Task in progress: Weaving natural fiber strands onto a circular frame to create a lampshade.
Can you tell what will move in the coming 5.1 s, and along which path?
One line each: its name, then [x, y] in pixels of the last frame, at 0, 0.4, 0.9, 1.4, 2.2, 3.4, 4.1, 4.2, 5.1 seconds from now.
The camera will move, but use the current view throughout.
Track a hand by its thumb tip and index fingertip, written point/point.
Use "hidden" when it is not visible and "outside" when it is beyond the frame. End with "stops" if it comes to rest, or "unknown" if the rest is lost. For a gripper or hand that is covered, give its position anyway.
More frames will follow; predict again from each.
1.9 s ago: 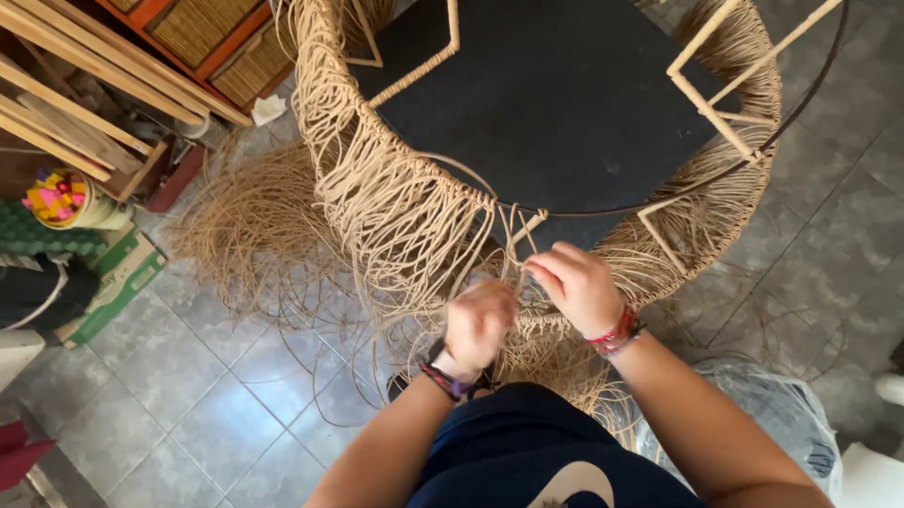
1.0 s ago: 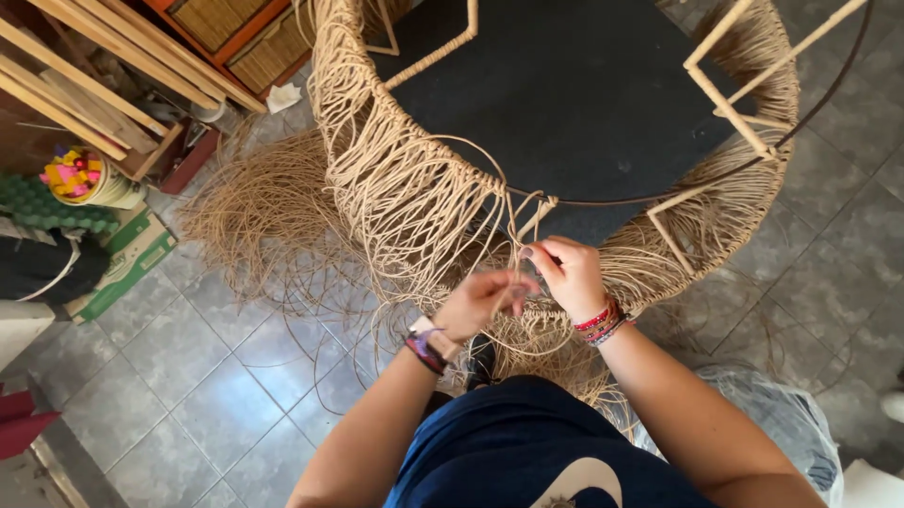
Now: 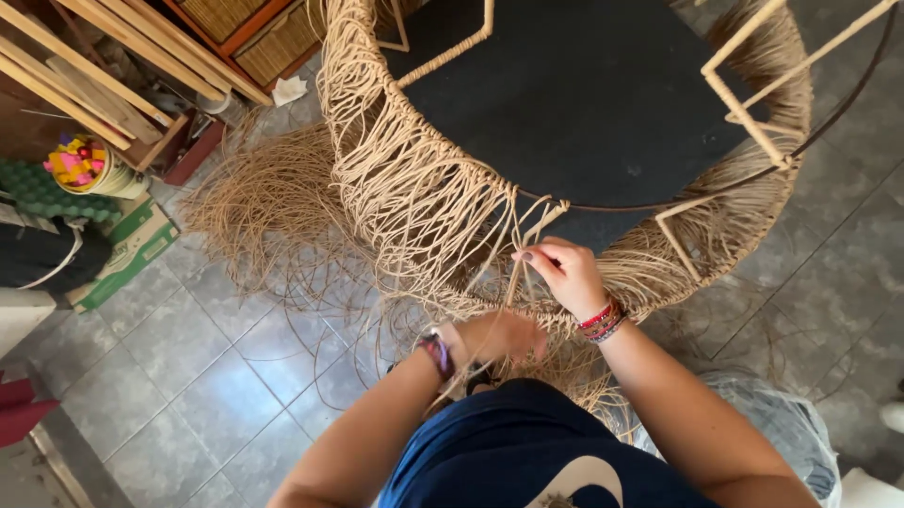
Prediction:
long tan fiber strand: [516, 254] [515, 253] [517, 260] [513, 252] [508, 253] [514, 253] [523, 209] [521, 207] [508, 251]
left hand: [524, 337]/[530, 348] [512, 343]/[520, 358] [524, 354]/[521, 366] [520, 294]/[533, 280] [526, 310]/[531, 311] [515, 259]/[515, 250] [525, 120]/[516, 128] [518, 114]/[512, 122] [498, 250]/[516, 255]
right hand: [523, 253]/[517, 257] [524, 253]/[518, 257] [523, 257]/[516, 259] [520, 253]/[513, 255] [518, 251]/[508, 255] [520, 258]/[509, 264] [539, 267]/[521, 266] [535, 270]/[518, 270] [513, 313]/[505, 326]

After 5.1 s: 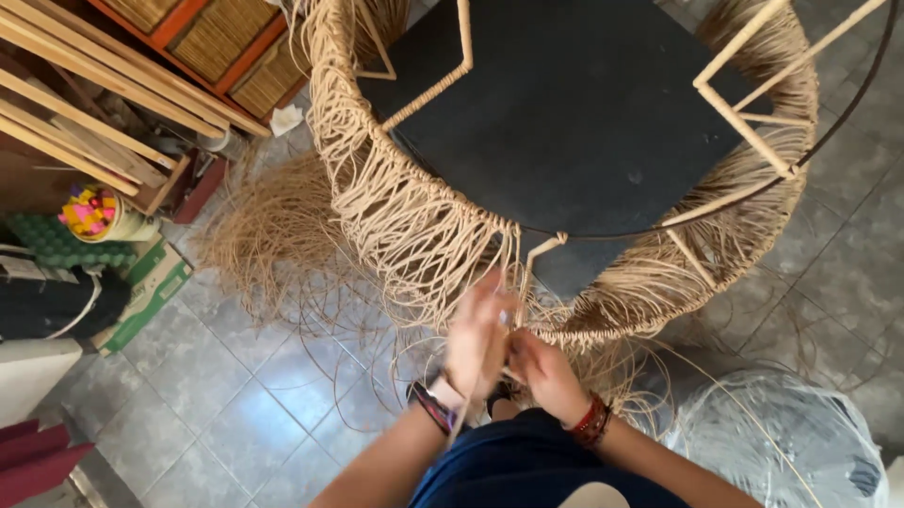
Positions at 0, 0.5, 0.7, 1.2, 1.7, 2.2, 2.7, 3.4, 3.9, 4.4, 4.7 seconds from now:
round woven lampshade frame: [562, 135] [544, 136] [546, 132] outside stops
long tan fiber strand: [508, 282] [499, 268] [474, 266] [492, 274] [492, 274] [492, 274] hidden hidden hidden hidden hidden
long tan fiber strand: hidden hidden hidden hidden hidden hidden [609, 505] outside outside outside outside
left hand: [495, 293]/[513, 297] [501, 290]/[513, 271] [458, 326]/[461, 281] [427, 370]/[415, 367] outside outside outside outside outside outside outside
right hand: [519, 345]/[512, 359] [518, 230]/[518, 226] [514, 225]/[508, 215] [560, 370]/[553, 356] outside outside outside/[621, 501] outside outside outside outside

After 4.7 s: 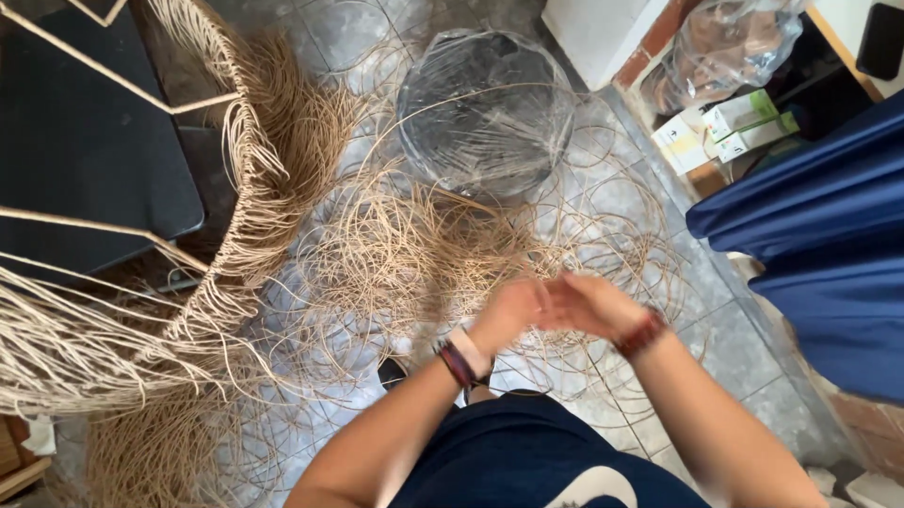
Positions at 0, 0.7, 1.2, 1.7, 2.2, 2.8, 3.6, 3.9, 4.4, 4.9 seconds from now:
long tan fiber strand: [545, 294] [542, 282] [528, 296] [532, 296] [530, 296] [545, 305] [544, 313] [520, 289] [548, 266] [505, 255]
left hand: [550, 311]/[548, 314] [524, 305]/[527, 307] [489, 257]/[509, 248] [466, 248]/[479, 232] [516, 348]/[512, 356] [542, 350]/[548, 363] [522, 347]/[523, 341] [473, 217]/[492, 217] [536, 320]/[542, 321] [420, 167]/[441, 174]
right hand: [559, 271]/[529, 290] [546, 265]/[518, 278] [566, 307]/[550, 319] [564, 307]/[562, 330] [556, 244]/[532, 239] [556, 245]/[522, 255] [556, 240]/[535, 247] [547, 319]/[537, 334] [541, 224]/[527, 234] [554, 315]/[542, 333]

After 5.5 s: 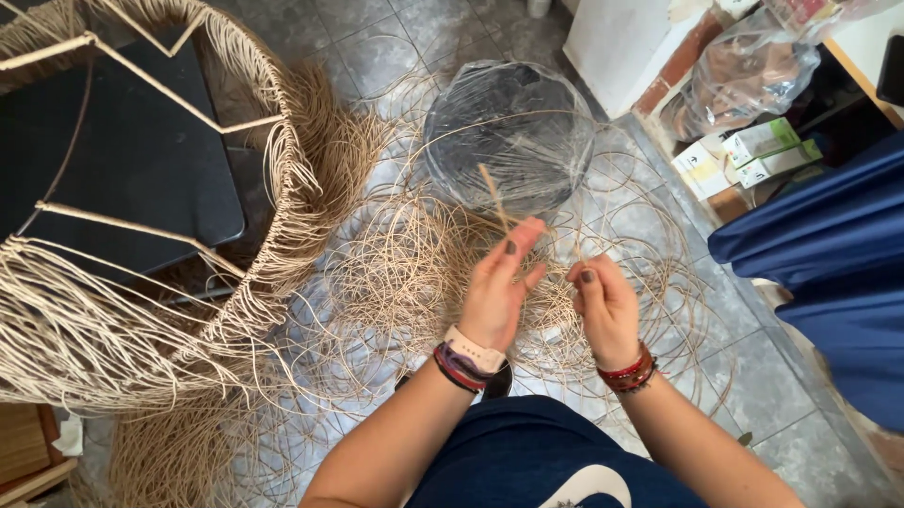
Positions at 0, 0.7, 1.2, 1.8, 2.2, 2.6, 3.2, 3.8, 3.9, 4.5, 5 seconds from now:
long tan fiber strand: [544, 257] [540, 278] [560, 324] [427, 331] [304, 351] [192, 374] [129, 359] [93, 304] [94, 302] [85, 290] [35, 250]
left hand: [516, 242]/[537, 226] [504, 223]/[519, 225] [530, 333]/[518, 321] [403, 369]/[361, 322] [260, 424]/[245, 425] [149, 446]/[147, 461] [149, 411]/[115, 401] [121, 306]/[70, 297] [100, 318]/[77, 309] [41, 356]/[46, 348] outside
right hand: [593, 270]/[570, 281] [566, 305]/[554, 311] [595, 325]/[593, 325] [484, 320]/[485, 319] [371, 315]/[376, 314] [242, 327]/[258, 324] [148, 322]/[165, 323] [110, 307]/[115, 312] [100, 282]/[98, 295] [131, 221]/[140, 225] [78, 170]/[67, 187]

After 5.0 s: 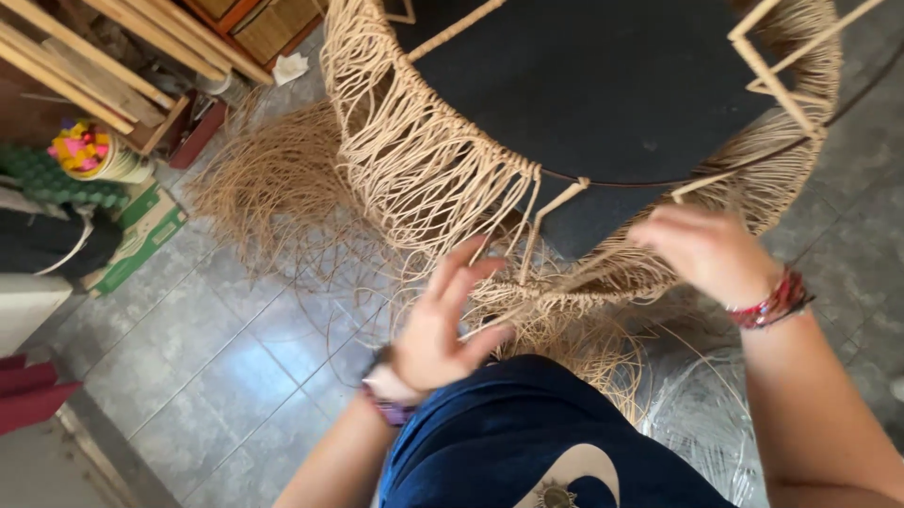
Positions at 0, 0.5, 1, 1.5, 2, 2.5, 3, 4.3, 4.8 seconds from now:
long tan fiber strand: [565, 282] [545, 167] [555, 221] [576, 201] [550, 233] [545, 237] [541, 233] [536, 235] [534, 230]
left hand: [504, 328]/[503, 271] [540, 209]/[545, 177] [553, 284]/[558, 276] [565, 203]/[558, 195] [539, 284]/[547, 294] [558, 298]/[567, 314] [537, 321]/[526, 330] [535, 350]/[537, 366] [538, 283]/[553, 276]
right hand: [654, 238]/[629, 235] [565, 150]/[562, 153] [564, 252]/[549, 239] [584, 231]/[579, 225] [559, 240]/[562, 239] [550, 233]/[549, 238] [549, 227]/[543, 236] [543, 243]/[536, 237] [541, 243]/[535, 235]

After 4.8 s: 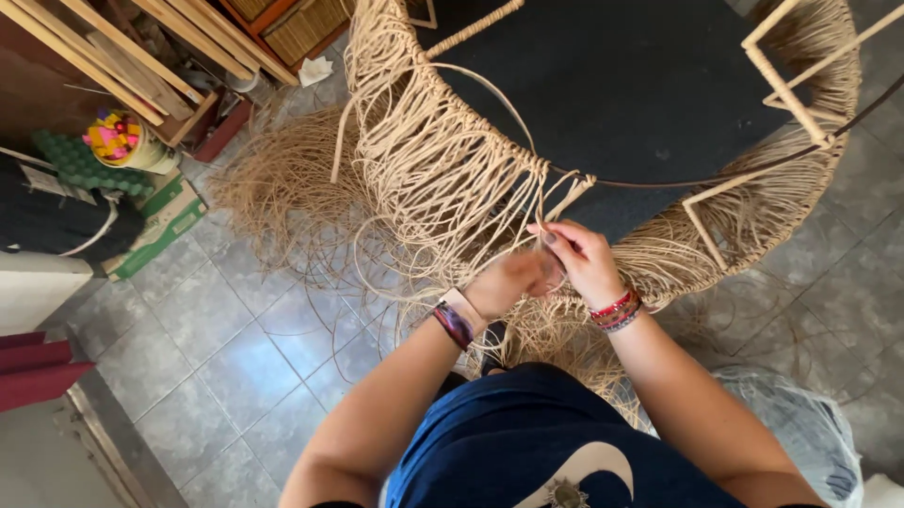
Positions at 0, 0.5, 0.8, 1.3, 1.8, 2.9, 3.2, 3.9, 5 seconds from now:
long tan fiber strand: [538, 229] [538, 227] [539, 225] [536, 217] [549, 210] [555, 196] [549, 202] [538, 209] [518, 199]
left hand: [540, 282]/[556, 277] [522, 313]/[520, 322] [520, 335]/[513, 344] [501, 318]/[486, 325] [505, 157]/[527, 180] [504, 54]/[511, 85] [501, 124]/[509, 159] [549, 254]/[541, 283] [491, 171]/[474, 143]
right hand: [544, 241]/[538, 232] [544, 233]/[538, 227] [543, 234]/[538, 228] [550, 224]/[539, 218] [560, 230]/[560, 217] [574, 249]/[556, 243] [565, 268]/[546, 258] [548, 180]/[552, 162] [535, 174]/[547, 171]

